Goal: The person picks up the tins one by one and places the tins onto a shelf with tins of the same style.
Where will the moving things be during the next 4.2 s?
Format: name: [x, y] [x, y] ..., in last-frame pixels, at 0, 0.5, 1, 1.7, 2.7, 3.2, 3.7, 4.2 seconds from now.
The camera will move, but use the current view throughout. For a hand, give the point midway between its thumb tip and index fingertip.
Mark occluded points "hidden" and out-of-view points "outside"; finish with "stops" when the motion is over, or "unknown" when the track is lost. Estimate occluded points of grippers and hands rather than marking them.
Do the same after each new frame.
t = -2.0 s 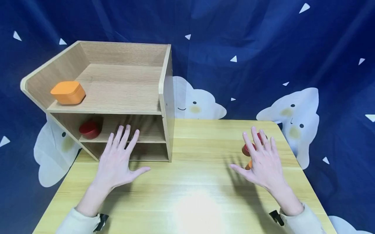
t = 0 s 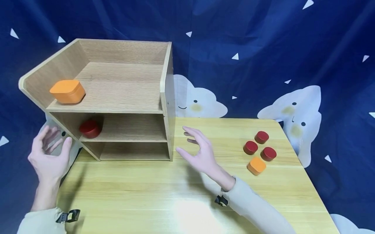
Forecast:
wooden three-tier shelf: [111, 104] [111, 104] [111, 104] [110, 104] [115, 106] [120, 106] [125, 106] [132, 107]
left hand: [57, 133] [62, 130] [64, 129] [65, 129] [69, 132] [73, 133] [78, 134] [85, 134]
right hand: [179, 138] [169, 130] [165, 126] [165, 125] [170, 126] [174, 126] [180, 127] [186, 128]

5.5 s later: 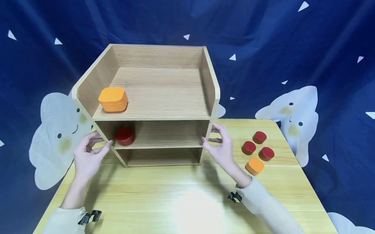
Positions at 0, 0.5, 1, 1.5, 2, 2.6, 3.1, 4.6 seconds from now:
wooden three-tier shelf: [154, 110] [163, 111] [172, 110] [183, 111] [192, 110] [199, 109] [203, 107] [204, 107]
left hand: [105, 138] [114, 138] [122, 138] [132, 138] [141, 136] [147, 135] [151, 133] [152, 132]
right hand: [205, 131] [214, 132] [222, 132] [230, 132] [238, 132] [244, 132] [247, 130] [258, 149]

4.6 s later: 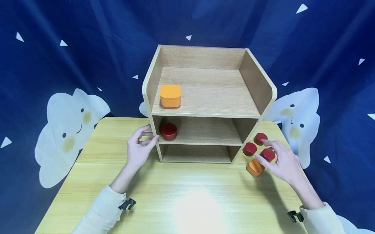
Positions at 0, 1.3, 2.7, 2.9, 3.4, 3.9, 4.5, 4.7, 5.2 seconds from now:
orange square tin: [255, 168] [255, 168] [257, 168] [255, 169] [250, 169] [243, 169] [236, 166] [235, 164] [232, 157]
right hand: [259, 150] [257, 167] [256, 169] [254, 170] [249, 171] [241, 169] [234, 166] [232, 164] [228, 156]

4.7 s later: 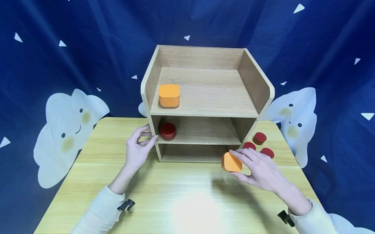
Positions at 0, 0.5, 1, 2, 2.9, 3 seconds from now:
orange square tin: [232, 162] [228, 155] [220, 147] [208, 116] [196, 98] [196, 98]
right hand: [230, 164] [226, 155] [218, 146] [204, 115] [193, 97] [192, 97]

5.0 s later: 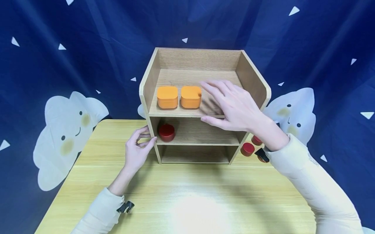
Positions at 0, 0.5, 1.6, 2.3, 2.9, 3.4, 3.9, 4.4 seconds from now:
right hand: [200, 100] [212, 109] [231, 152] [246, 161] [255, 158] [252, 154] [247, 149] [245, 148]

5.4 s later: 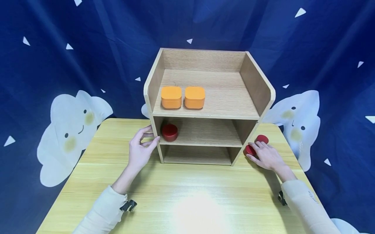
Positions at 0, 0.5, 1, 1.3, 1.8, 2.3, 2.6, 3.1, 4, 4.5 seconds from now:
red round tin: [251, 151] [252, 152] [255, 154] [257, 156] [257, 160] [255, 164] [253, 165] [249, 167] [236, 166] [229, 163]
right hand: [248, 150] [250, 151] [252, 153] [254, 156] [254, 160] [252, 163] [250, 164] [245, 166] [232, 164] [224, 160]

